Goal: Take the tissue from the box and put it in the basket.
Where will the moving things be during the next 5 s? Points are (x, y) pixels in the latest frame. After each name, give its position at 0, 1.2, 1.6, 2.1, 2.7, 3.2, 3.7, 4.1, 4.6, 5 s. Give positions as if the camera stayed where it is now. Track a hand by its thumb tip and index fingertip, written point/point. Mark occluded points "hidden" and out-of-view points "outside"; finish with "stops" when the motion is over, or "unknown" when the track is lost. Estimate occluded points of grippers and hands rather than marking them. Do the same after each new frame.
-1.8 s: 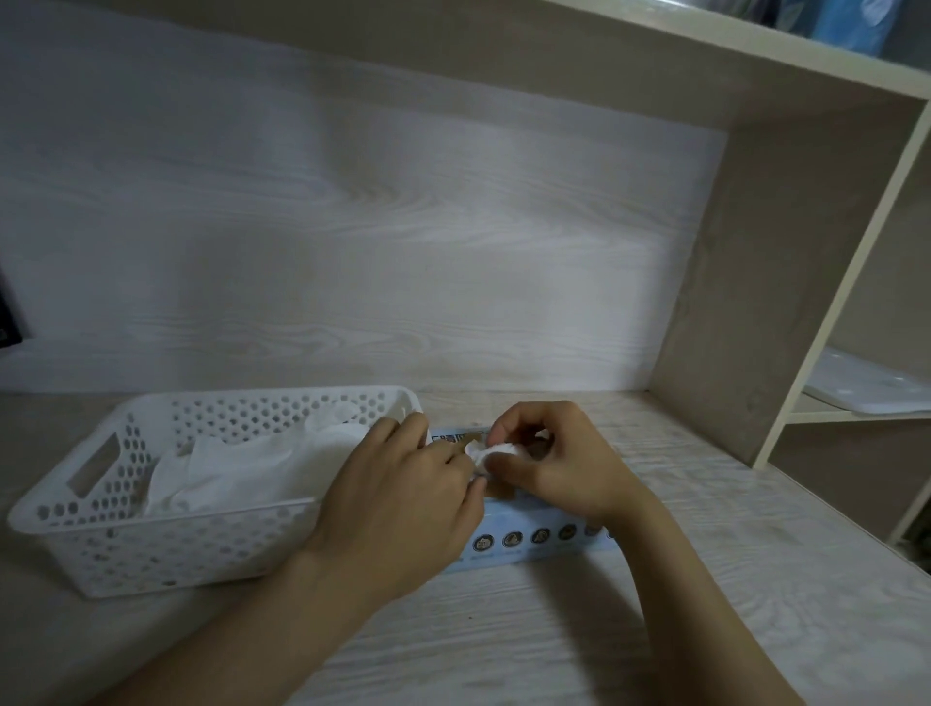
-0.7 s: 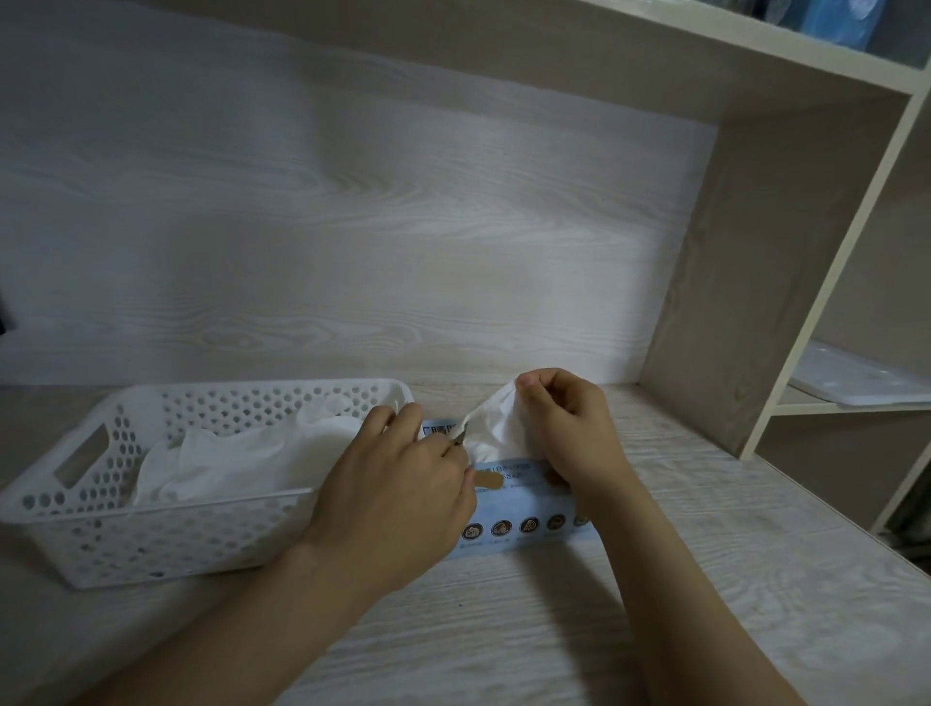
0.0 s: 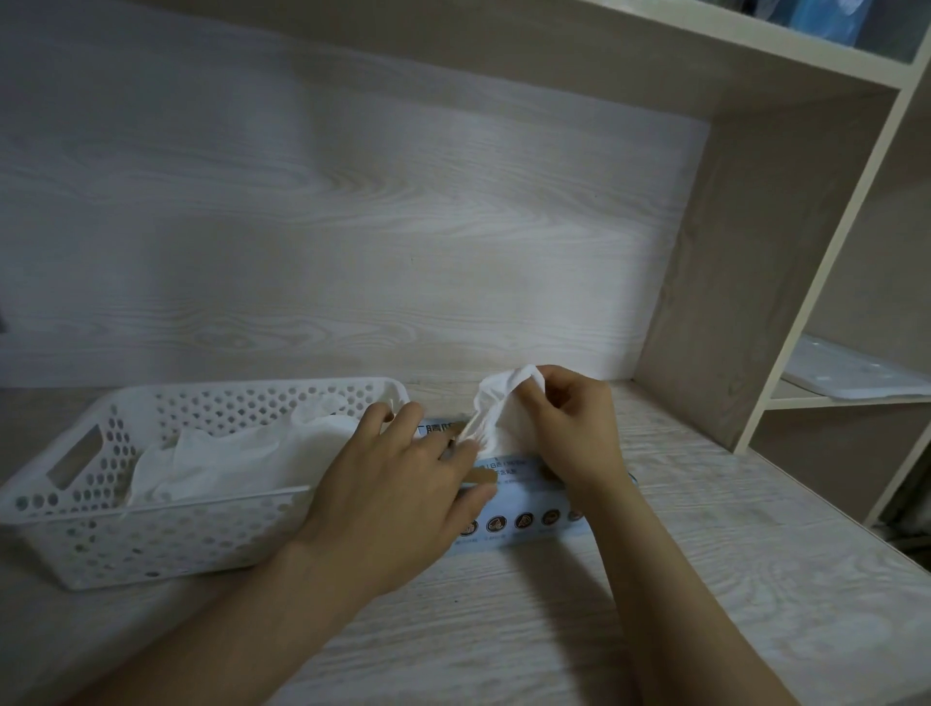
white disposable glove: (502, 413) (519, 387) (446, 408) (431, 406) (389, 414) (263, 414) (159, 433) (217, 465) stops
white disposable glove: hidden hidden hidden hidden hidden hidden (525, 436) (525, 436) (525, 436) (503, 439)
left hand: (483, 474)/(451, 451) (492, 477)/(434, 464) (474, 411)/(429, 351) (405, 348)/(405, 377) (364, 334)/(338, 387) (260, 337)/(263, 342) (175, 420)/(161, 351) (173, 432)/(164, 364) (286, 452)/(264, 457) (381, 391)/(378, 409)
right hand: (526, 376)/(510, 388) (550, 355)/(580, 339) (481, 396)/(467, 360) (502, 380)/(504, 390) (485, 372)/(485, 389) (398, 349)/(413, 349) (311, 378)/(338, 371) (308, 396)/(319, 355) (277, 450)/(301, 403) (450, 383)/(417, 382)

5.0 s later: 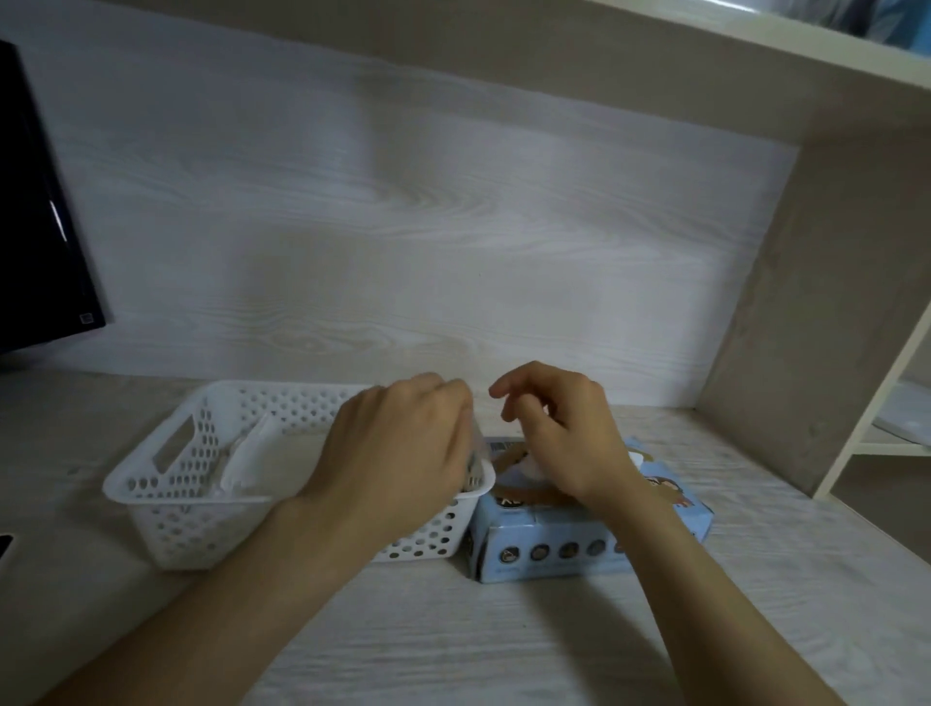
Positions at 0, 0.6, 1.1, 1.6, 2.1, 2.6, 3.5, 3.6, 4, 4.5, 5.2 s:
white disposable glove: (575, 463) (541, 466) (551, 440) (631, 401) (560, 466) (544, 438) (519, 461) (518, 459) (541, 469) (499, 464) (389, 438)
left hand: (464, 405)/(458, 423) (556, 524)/(521, 498) (552, 517)/(525, 480) (552, 513)/(523, 497) (505, 453)/(512, 446) (565, 479)/(540, 447) (504, 408)/(511, 402) (493, 401)/(504, 395) (466, 367)/(473, 368) (398, 350)/(428, 360) (299, 381)/(331, 366)
right hand: (524, 401)/(491, 398) (540, 454)/(532, 457) (578, 383)/(567, 404) (705, 357)/(676, 367) (563, 410)/(564, 400) (572, 437)/(525, 401) (526, 428)/(541, 412) (526, 433)/(530, 400) (567, 407)/(583, 428) (526, 414)/(531, 417) (452, 377)/(467, 386)

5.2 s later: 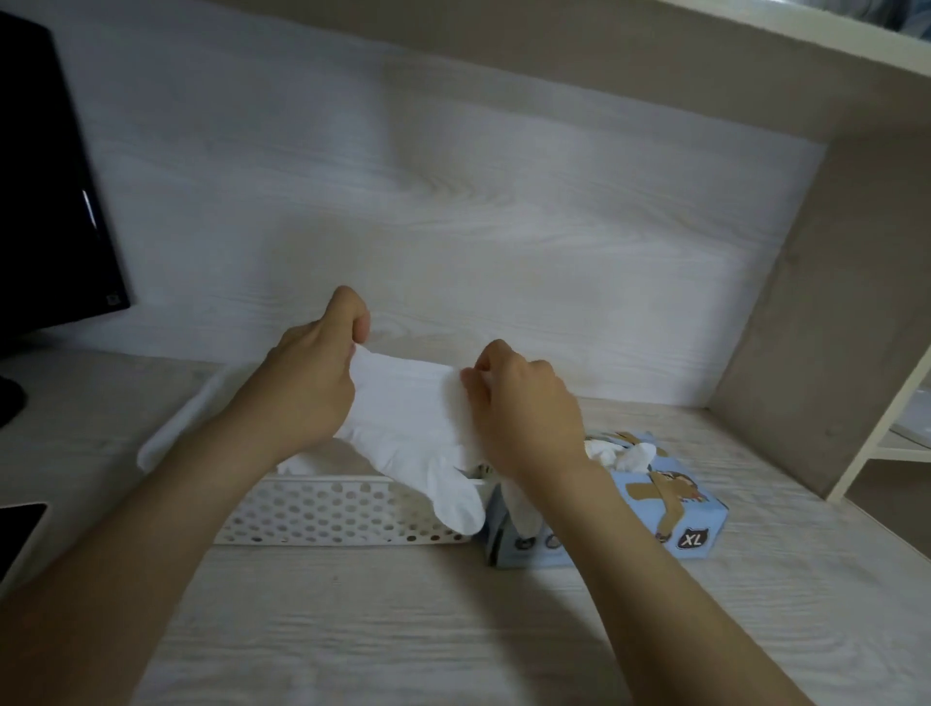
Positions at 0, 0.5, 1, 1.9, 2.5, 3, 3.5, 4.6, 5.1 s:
white disposable glove: (415, 422) (319, 436) (368, 457) stops
white disposable glove: (621, 456) (621, 456) (621, 456) (553, 454) (545, 458) (571, 428) (641, 414) (539, 424) (533, 430)
left hand: (323, 366)/(356, 351) (261, 405)/(287, 404) (373, 419)/(379, 435) (545, 493)/(520, 467) (558, 519)/(529, 495) (570, 504)/(531, 505) (556, 503)/(545, 501) (511, 421)/(505, 423) (525, 433)/(509, 441)
right hand: (473, 367)/(486, 376) (373, 390)/(409, 375) (407, 459)/(410, 439) (562, 459)/(545, 446) (549, 431)/(543, 439) (624, 381)/(618, 422) (726, 384)/(703, 389) (588, 393)/(554, 379) (563, 397)/(563, 395)

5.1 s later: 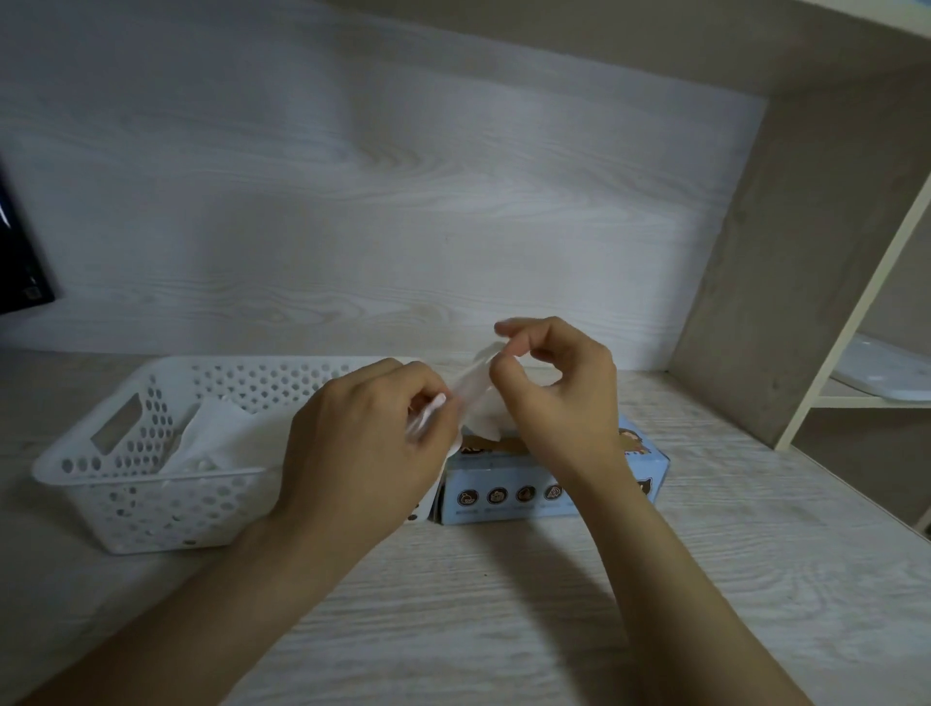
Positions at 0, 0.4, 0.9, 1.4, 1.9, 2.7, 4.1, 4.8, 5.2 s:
white disposable glove: (473, 396) (460, 392) (417, 413) (336, 403) (270, 407) (280, 436) stops
white disposable glove: hidden hidden hidden (558, 412) (558, 412) (558, 412) (501, 418) (527, 404) (523, 407)
left hand: (459, 398)/(445, 408) (397, 330)/(406, 352) (334, 296)/(363, 338) (268, 303)/(268, 342) (178, 377)/(236, 387) (275, 460)/(255, 445) (474, 479)/(472, 463) (482, 483)/(477, 475) (496, 479)/(476, 473)
right hand: (501, 361)/(500, 359) (522, 371)/(513, 359) (469, 380)/(485, 385) (456, 355)/(446, 338) (386, 352)/(374, 340) (345, 462)/(349, 416) (503, 404)/(496, 404) (536, 365)/(539, 350) (548, 368)/(539, 374)

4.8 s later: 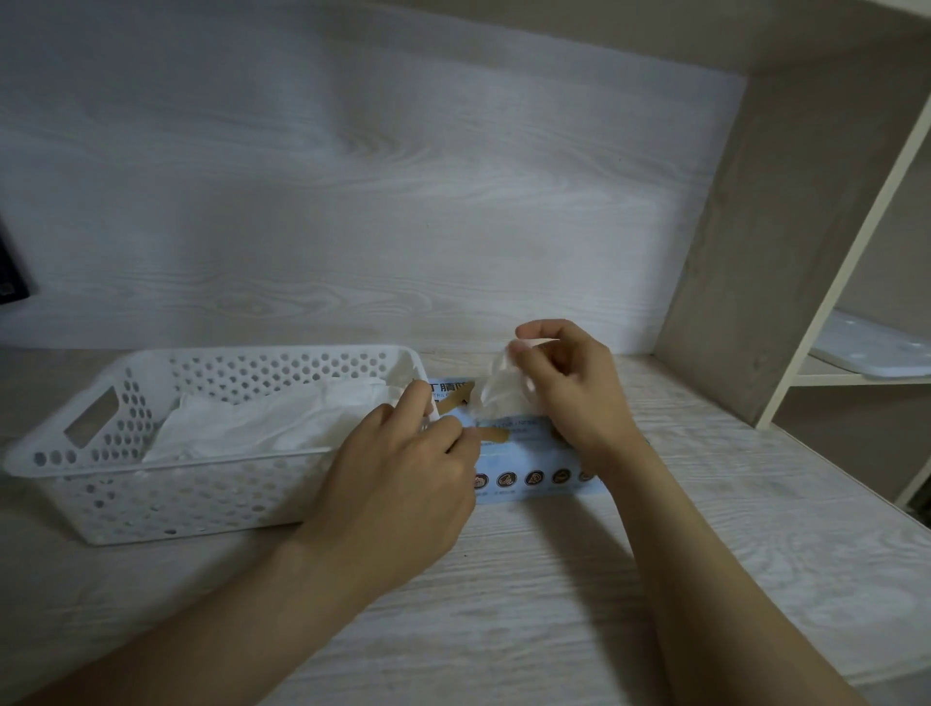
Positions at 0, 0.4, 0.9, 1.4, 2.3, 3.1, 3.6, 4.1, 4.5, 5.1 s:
white disposable glove: (503, 387) (501, 391) (551, 364) (623, 341) (491, 343) (428, 365) (385, 372) (304, 399) (262, 407) (233, 423)
left hand: (460, 466)/(456, 459) (473, 462)/(455, 457) (486, 438)/(446, 457) (486, 455)/(457, 457) (505, 428)/(455, 378) (369, 328)/(378, 352) (332, 329)/(345, 342) (239, 334)/(234, 339) (197, 385)/(216, 364) (205, 412)/(229, 413)
right hand: (514, 349)/(517, 334) (527, 351)/(519, 359) (616, 327)/(599, 330) (701, 303)/(685, 306) (518, 336)/(518, 317) (486, 359)/(462, 368) (451, 328)/(490, 371) (362, 337)/(376, 354) (317, 350)/(346, 339) (285, 455)/(289, 387)

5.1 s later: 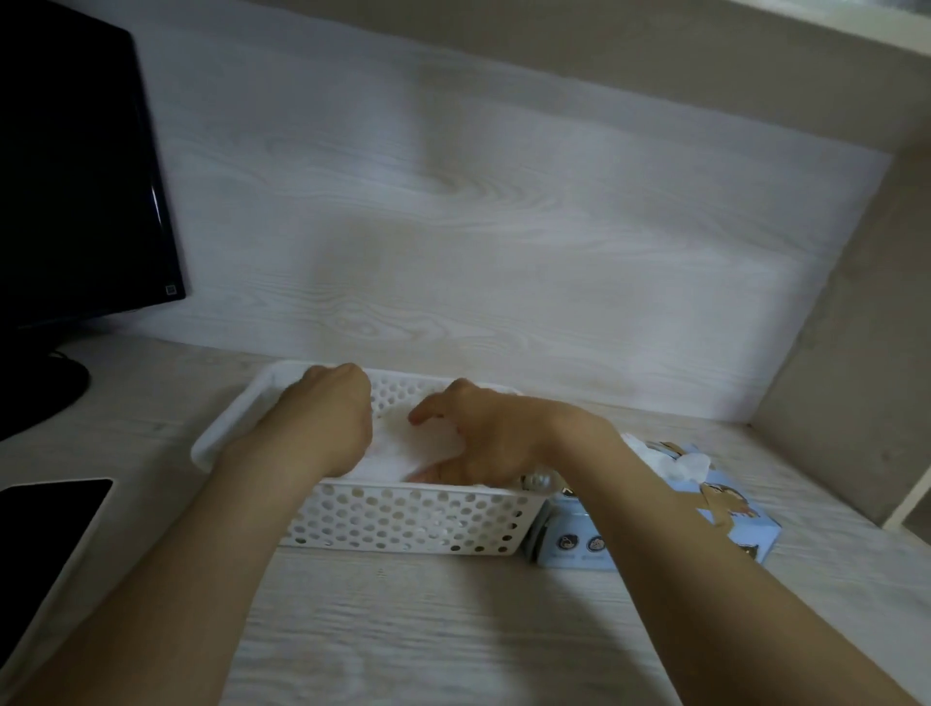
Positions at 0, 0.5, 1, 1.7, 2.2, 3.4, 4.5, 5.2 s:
white disposable glove: (672, 463) (672, 463) (672, 463) (648, 467) (667, 446) (684, 440) (641, 464) (609, 458)
left hand: (338, 428)/(355, 431) (400, 482)/(367, 456) (558, 447)/(546, 454) (618, 498)/(563, 500) (616, 508)/(562, 502) (606, 495)/(577, 436) (498, 403)/(532, 403) (502, 343)/(513, 367)
right hand: (411, 483)/(409, 414) (417, 484)/(408, 433) (595, 411)/(561, 404) (617, 441)/(616, 444) (681, 396)/(668, 399) (629, 420)/(630, 362) (576, 446)/(586, 386) (588, 423)/(597, 388)

